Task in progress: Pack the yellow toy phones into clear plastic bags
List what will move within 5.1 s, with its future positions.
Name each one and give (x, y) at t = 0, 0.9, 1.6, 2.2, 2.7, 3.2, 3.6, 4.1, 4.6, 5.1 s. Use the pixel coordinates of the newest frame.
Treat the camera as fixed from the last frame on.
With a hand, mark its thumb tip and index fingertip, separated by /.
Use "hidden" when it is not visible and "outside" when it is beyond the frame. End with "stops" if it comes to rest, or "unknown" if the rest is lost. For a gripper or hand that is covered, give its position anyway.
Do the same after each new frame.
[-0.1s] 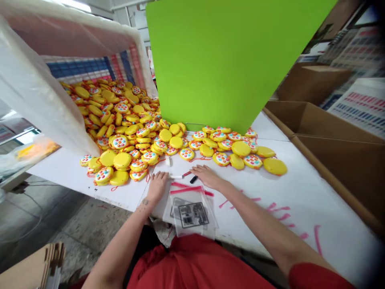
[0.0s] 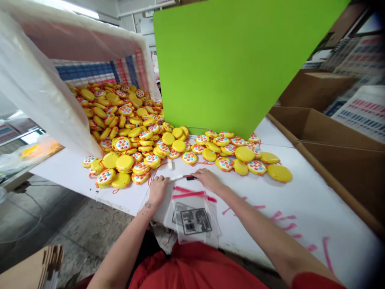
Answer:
yellow toy phone: (190, 158) (187, 177) (194, 188) (219, 180) stops
yellow toy phone: (198, 149) (198, 149) (198, 149) (198, 149) (194, 158) (184, 198) (188, 204) (189, 204) (196, 185) (202, 169)
white pen: (174, 179) (162, 182) stops
black marker: (191, 178) hidden (181, 181) stops
left hand: (166, 182)/(170, 180) (182, 169)/(185, 168) (204, 198)/(190, 176) (186, 189)/(186, 187) (184, 190)/(184, 188) (184, 202)/(173, 189) (188, 204)/(184, 188) (187, 203)/(182, 188) (154, 170)/(152, 160) (177, 179)/(175, 171)
right hand: (199, 178)/(190, 174) (188, 188)/(184, 171) (200, 186)/(197, 178) (186, 154)/(179, 141) (198, 155)/(196, 149) (194, 198)/(190, 189) (194, 203)/(189, 188) (195, 199)/(190, 185) unknown

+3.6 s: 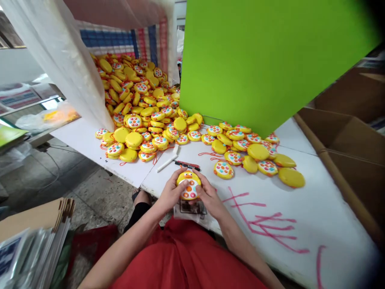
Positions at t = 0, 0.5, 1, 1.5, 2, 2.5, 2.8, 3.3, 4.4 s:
yellow toy phone: (189, 185) (190, 185) (200, 169) (209, 156) stops
yellow toy phone: hidden hidden hidden (184, 165) (191, 176) (192, 179) (192, 180) (191, 183) (195, 184)
left hand: (190, 182)/(187, 169) (189, 182)/(186, 169) (161, 149)/(160, 139) (183, 159)/(181, 153) (189, 172)/(189, 161) (200, 190)/(189, 163) (197, 183)/(187, 162) (187, 175)/(188, 167) (193, 177)/(193, 170)

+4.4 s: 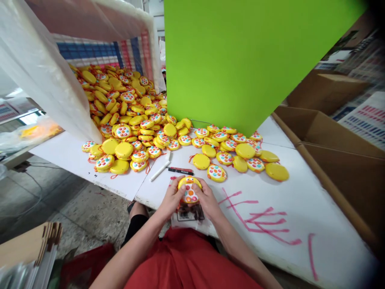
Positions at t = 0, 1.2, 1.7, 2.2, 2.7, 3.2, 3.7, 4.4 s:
yellow toy phone: (189, 190) (235, 174) stops
yellow toy phone: (185, 140) (187, 136) (219, 169) (190, 200) (186, 207) (219, 161) stops
left hand: (187, 185)/(186, 177) (187, 141)/(190, 139) (205, 174)/(214, 167) (187, 205)/(180, 182) (193, 225)/(177, 184) (180, 179)/(179, 166) (176, 146)/(178, 149) (177, 153)/(179, 155)
right hand: (192, 184)/(190, 179) (211, 173)/(203, 174) (233, 170)/(212, 168) (200, 204)/(197, 190) (187, 205)/(186, 193) (226, 166)/(223, 163) (203, 180)/(200, 177) (197, 177)/(194, 176)

